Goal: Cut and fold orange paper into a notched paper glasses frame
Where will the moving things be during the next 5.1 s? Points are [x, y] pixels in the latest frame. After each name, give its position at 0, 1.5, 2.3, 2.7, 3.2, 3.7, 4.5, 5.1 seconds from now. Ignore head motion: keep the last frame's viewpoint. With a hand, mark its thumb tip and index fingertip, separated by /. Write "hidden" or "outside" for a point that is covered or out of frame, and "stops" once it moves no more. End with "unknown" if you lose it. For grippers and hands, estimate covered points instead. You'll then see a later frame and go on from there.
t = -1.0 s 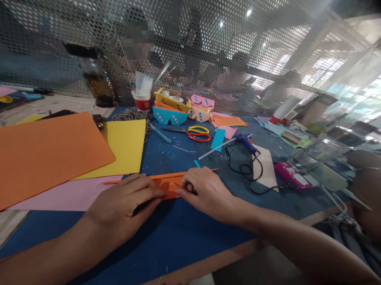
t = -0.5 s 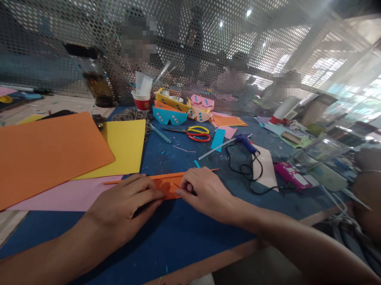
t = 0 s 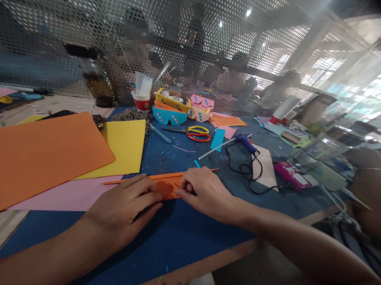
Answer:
left hand: [158, 198]/[165, 202] [155, 206]/[171, 199] [156, 208]/[170, 203] [156, 206]/[169, 201] [154, 208]/[162, 208] [150, 205]/[159, 210] [152, 197]/[157, 195] [158, 194]/[154, 201]
right hand: [175, 191]/[184, 191] [175, 193]/[179, 188] [172, 194]/[185, 193] [177, 194]/[183, 190] [188, 194]/[184, 189] [192, 195]/[186, 190] [180, 191]/[184, 191] [180, 190]/[186, 193]

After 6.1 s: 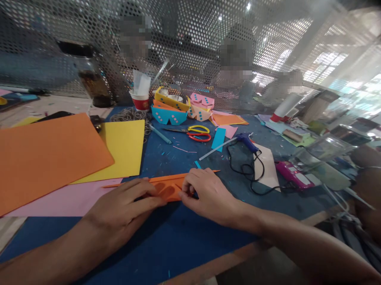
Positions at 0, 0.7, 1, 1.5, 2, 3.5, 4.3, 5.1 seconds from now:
folded orange paper: [168, 188] [167, 188] [167, 187] [166, 188] [166, 188] [169, 186] [167, 175] [157, 169]
left hand: [151, 201]/[166, 202] [149, 207]/[166, 205] [149, 210]/[165, 204] [152, 207]/[167, 202] [155, 208]/[168, 203] [148, 192]/[157, 181] [145, 174]/[148, 172] [150, 176]/[147, 172]
right hand: [181, 192]/[188, 195] [182, 191]/[188, 194] [176, 195]/[185, 191] [175, 195]/[182, 189] [180, 196]/[183, 189] [192, 176]/[187, 175] [192, 171]/[190, 168] [162, 172]/[169, 179]

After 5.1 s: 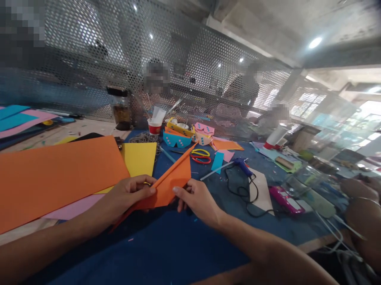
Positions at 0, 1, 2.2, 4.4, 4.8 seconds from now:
left hand: [162, 190]/[157, 188] [156, 186]/[155, 182] [153, 181]/[152, 177] unknown
right hand: [170, 188]/[175, 195] [169, 186]/[174, 205] [176, 177]/[175, 207] [187, 179]/[183, 182] [187, 179]/[183, 182]

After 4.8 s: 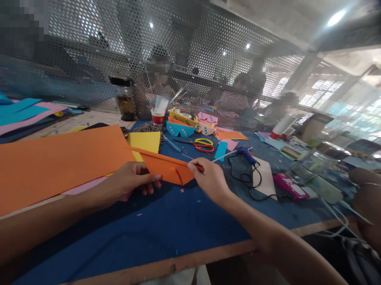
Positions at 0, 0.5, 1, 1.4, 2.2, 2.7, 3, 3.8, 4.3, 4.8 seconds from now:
left hand: [166, 179]/[155, 183] [165, 178]/[154, 184] [166, 177]/[154, 183] [166, 177]/[155, 180] [166, 175]/[157, 178] [164, 168]/[154, 171] [164, 169]/[154, 170] [163, 173]/[156, 170] [165, 175]/[158, 171] [163, 171]/[154, 168]
right hand: [190, 165]/[186, 168] [190, 165]/[186, 169] [190, 165]/[186, 169] [190, 165]/[186, 169] [189, 165]/[186, 170] [183, 168]/[182, 173] [182, 168]/[180, 172] [181, 169]/[179, 171] [189, 161]/[186, 163] [198, 149]/[200, 142]

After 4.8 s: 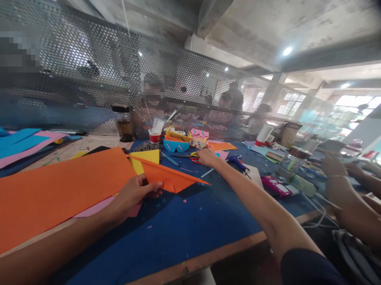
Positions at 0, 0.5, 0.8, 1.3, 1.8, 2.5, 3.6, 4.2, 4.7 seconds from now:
folded orange paper: [168, 177] [165, 174] [162, 169] [140, 156] [133, 154] [146, 157] stops
scissors with red and yellow handles: [191, 156] [193, 155] [208, 146] [169, 184] [163, 182] [165, 183] stops
left hand: [166, 185]/[157, 184] [163, 180]/[151, 182] [159, 174]/[145, 179] [141, 162]/[133, 165] [134, 161]/[130, 160] [147, 165]/[141, 166] [146, 166]/[142, 167] [144, 163]/[144, 165] [144, 162]/[142, 166]
right hand: [194, 163]/[195, 156] [196, 158]/[198, 151] [203, 150]/[204, 151] [165, 207]/[174, 214] [160, 207]/[167, 211] [161, 205]/[170, 207] [165, 208]/[171, 209] [162, 208]/[170, 210] [169, 203]/[171, 209]

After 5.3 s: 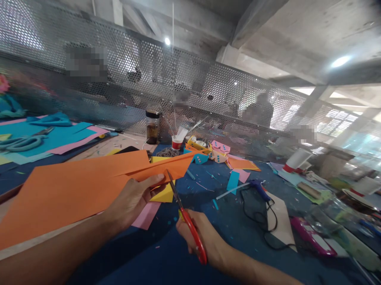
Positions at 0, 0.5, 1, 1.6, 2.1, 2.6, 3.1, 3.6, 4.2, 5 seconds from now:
right hand: [180, 224]/[183, 233] [181, 222]/[185, 232] [180, 221]/[186, 236] [174, 234]/[184, 242] [165, 231]/[181, 240] [167, 235]/[183, 244] [167, 229]/[178, 237] [169, 231]/[178, 238] [168, 229]/[178, 239] [165, 229]/[177, 236]

